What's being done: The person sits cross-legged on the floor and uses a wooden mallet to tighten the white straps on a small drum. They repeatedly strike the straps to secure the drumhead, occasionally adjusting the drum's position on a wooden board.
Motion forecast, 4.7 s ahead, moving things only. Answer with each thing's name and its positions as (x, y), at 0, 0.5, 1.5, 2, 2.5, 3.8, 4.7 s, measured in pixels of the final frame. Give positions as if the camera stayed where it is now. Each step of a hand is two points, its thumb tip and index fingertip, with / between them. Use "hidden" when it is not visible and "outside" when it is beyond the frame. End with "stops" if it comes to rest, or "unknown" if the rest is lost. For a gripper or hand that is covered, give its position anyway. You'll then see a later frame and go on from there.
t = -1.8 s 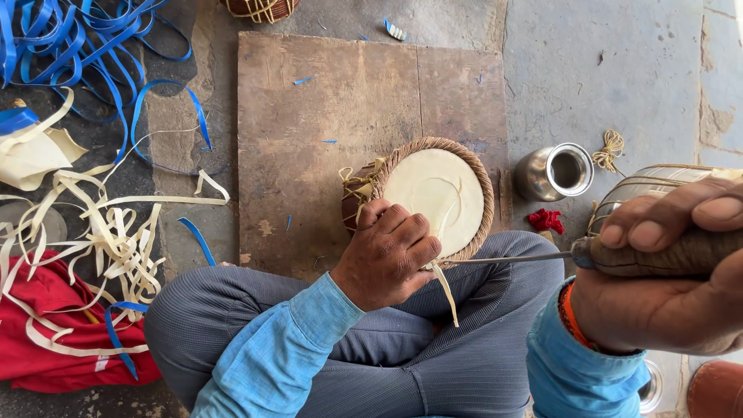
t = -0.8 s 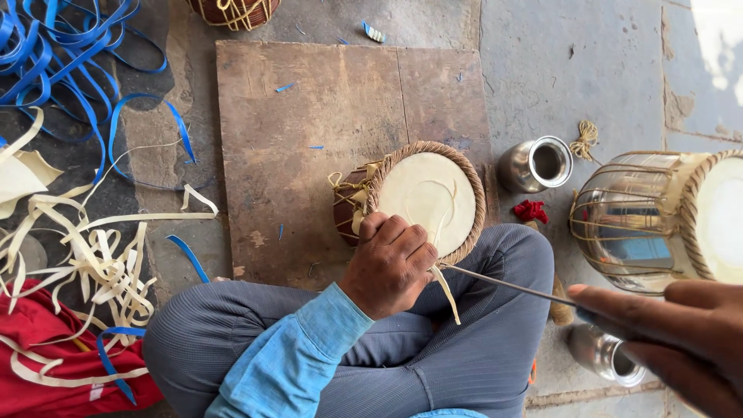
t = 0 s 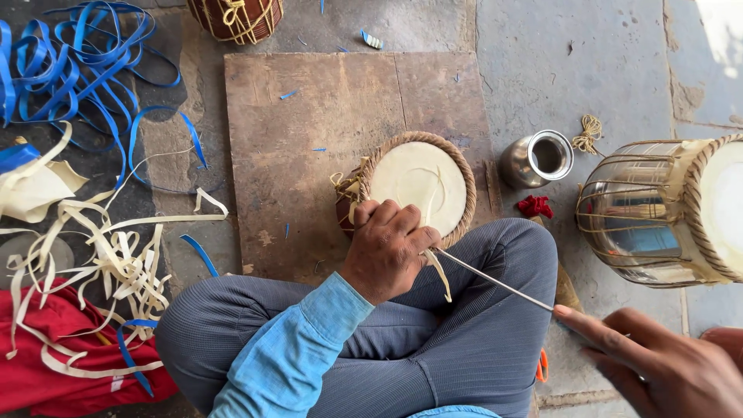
small red-brown drum with cream head: (409, 193) (412, 203) (415, 191) (419, 196) (420, 193) (416, 187) (417, 231)
metal awl with wooden handle: (550, 310) (502, 335) (456, 340) (456, 340) (450, 328) (487, 324) (386, 358)
short cream lacing strap: (437, 266) (437, 272) (436, 251) (431, 259) (438, 255) (432, 251) (392, 290)
left hand: (428, 252)/(436, 242) (434, 266)/(437, 252) (434, 237)/(442, 228) (450, 250)/(438, 243) (424, 227)/(413, 228) (425, 236)/(417, 229) (398, 273)/(392, 271)
right hand: (592, 365)/(564, 311) (517, 375)/(510, 333) (465, 252)/(451, 259) (445, 245)/(431, 249) (443, 331)/(431, 300) (489, 357)/(492, 329) (404, 294)/(394, 292)

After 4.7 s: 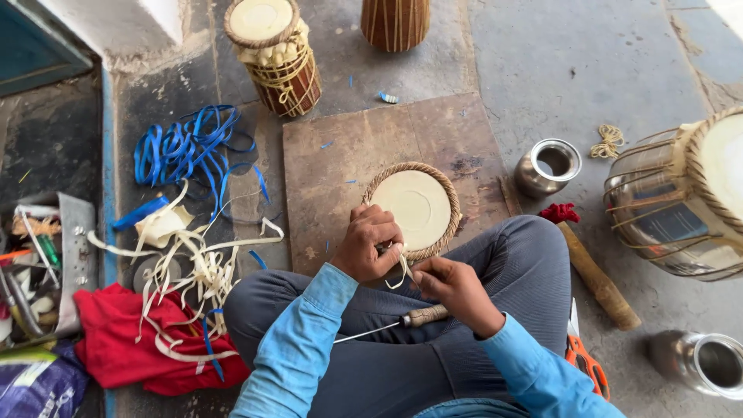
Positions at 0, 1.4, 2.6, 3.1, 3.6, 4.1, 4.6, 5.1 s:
small red-brown drum with cream head: (411, 212) (422, 238) (416, 199) (400, 186) (375, 209) (369, 209) (376, 197) (375, 198)
metal awl with wooden handle: (397, 323) (397, 323) (405, 320) (400, 321) (400, 311) (474, 260) (463, 251) (459, 248)
short cream lacing strap: (403, 267) (412, 308) (428, 237) (385, 184) (345, 154) (356, 156) (371, 187) (374, 186)
left hand: (400, 247)/(395, 246) (411, 204)/(404, 189) (400, 218)/(419, 203) (410, 198)/(399, 204) (364, 165)/(360, 166) (373, 167)/(358, 179) (391, 190)/(379, 175) (400, 193)/(380, 174)
right hand: (417, 274)/(412, 276) (422, 283)/(414, 297) (415, 320)/(413, 308) (412, 326)/(408, 312) (414, 313)/(405, 304) (486, 289)/(486, 262) (479, 276)/(482, 250) (475, 283)/(477, 247)

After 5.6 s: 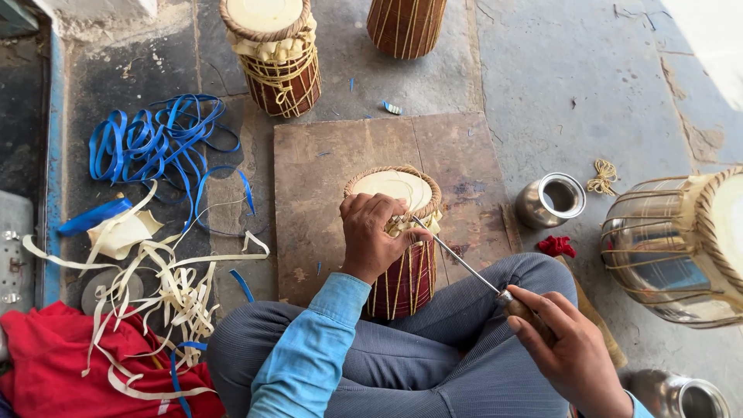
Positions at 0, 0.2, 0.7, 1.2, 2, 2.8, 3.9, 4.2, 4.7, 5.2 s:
metal awl with wooden handle: (499, 294) (504, 281) (462, 294) (435, 286) (433, 294) (433, 294) (428, 309) (463, 326) (408, 372) (408, 372)
short cream lacing strap: hidden hidden hidden hidden (409, 238) (402, 219) (406, 225) (410, 229) (417, 237) (423, 244)
left hand: (433, 238)/(403, 213) (433, 237)/(401, 214) (427, 229)/(397, 209) (409, 216)/(395, 212) (403, 225)/(411, 219) (411, 219)/(396, 218) (411, 217)/(400, 220) (408, 214)/(400, 215) (411, 232)/(399, 221) (412, 227)/(405, 212)
right hand: (514, 323)/(515, 289) (537, 295)/(514, 289) (490, 308)/(461, 304) (427, 307)/(439, 280) (415, 230)/(414, 240) (412, 222)/(405, 207) (412, 332)/(423, 309) (464, 360)/(467, 344) (427, 325)/(414, 318) (427, 264)/(441, 265)

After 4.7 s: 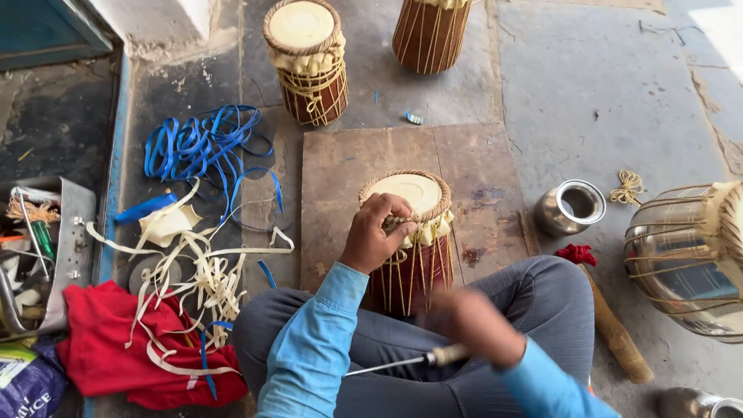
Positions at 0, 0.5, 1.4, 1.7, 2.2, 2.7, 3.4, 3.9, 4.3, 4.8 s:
small red-brown drum with cream head: (406, 238) (406, 233) (408, 235) (405, 238) (408, 228) (416, 224) (417, 224) (418, 223) (411, 228) (407, 227)
metal awl with wooden handle: (412, 361) (412, 361) (412, 361) (412, 361) (484, 337) (559, 305) (563, 308) (559, 289) (543, 275) (531, 280)
short cream lacing strap: (421, 228) (427, 236) (417, 237) (419, 260) (418, 240) (439, 271) (441, 271) (443, 269) (440, 261) (433, 244)
left hand: (415, 224)/(403, 213) (416, 220)/(409, 206) (419, 229)/(419, 204) (424, 213)/(414, 212) (423, 234)/(417, 233) (443, 258)/(441, 247) (444, 256)/(441, 245) (449, 260)/(447, 243) (447, 249)/(443, 233) (436, 237)/(434, 220)
right hand: (431, 313)/(418, 307) (430, 254)/(444, 256) (417, 248)/(422, 249) (420, 323)/(422, 312) (501, 365)/(486, 333) (595, 354)/(585, 308) (616, 353)/(592, 309) (609, 322)/(574, 286) (581, 314)/(546, 267) (558, 318)/(532, 264)

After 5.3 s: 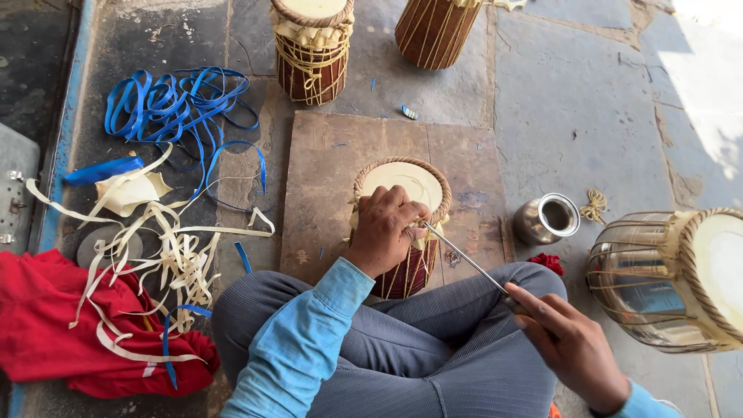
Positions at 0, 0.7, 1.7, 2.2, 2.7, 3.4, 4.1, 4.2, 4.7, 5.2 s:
small red-brown drum with cream head: (399, 225) (399, 226) (419, 235) stops
metal awl with wooden handle: (502, 290) (430, 284) (447, 316) stops
short cream lacing strap: (418, 236) (409, 215) (441, 264) (436, 247) (443, 264) (443, 265) (444, 268) (446, 268) (441, 269) (443, 257)
left hand: (427, 232)/(427, 217) (413, 219)/(417, 216) (443, 259)/(454, 238) (448, 258)/(437, 250) (443, 249)/(432, 247) (442, 250)/(432, 248) (447, 254)/(436, 254) (448, 254)/(436, 254) (449, 256)/(435, 254) (444, 254)/(436, 246)
right hand: (520, 322)/(513, 284) (423, 315)/(426, 281) (455, 280)/(443, 273) (447, 261)/(439, 238) (451, 260)/(458, 234) (451, 259)/(456, 232) (460, 255)/(466, 232) (458, 256)/(463, 234) (445, 256)/(449, 220) (456, 255)/(454, 240)

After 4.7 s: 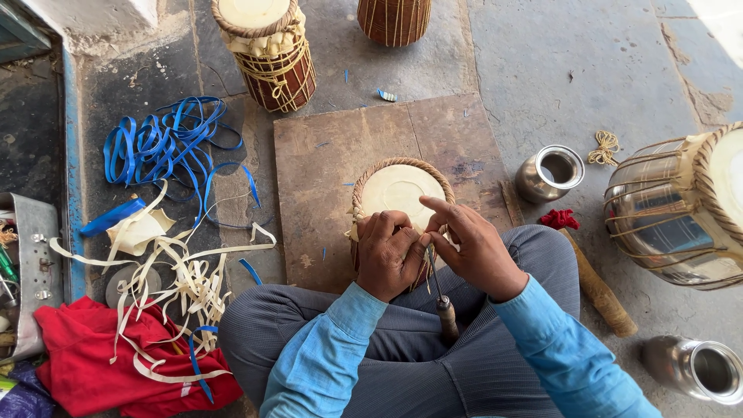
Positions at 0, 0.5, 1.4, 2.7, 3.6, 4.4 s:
metal awl with wooden handle: (441, 296) (441, 296) (441, 296) (434, 300) (441, 305) (478, 289)
short cream lacing strap: (427, 251) (428, 239) (431, 240) (425, 250) (430, 249) (431, 230)
left hand: (430, 237)/(418, 237) (426, 236)/(416, 230) (424, 243)/(421, 239) (425, 241)/(416, 234) (431, 246)/(418, 238) (431, 215)/(430, 211)
right hand: (429, 238)/(424, 201) (439, 234)/(434, 220) (442, 235)/(437, 224) (433, 331)/(428, 306) (435, 242)/(440, 234) (470, 326)/(467, 289)

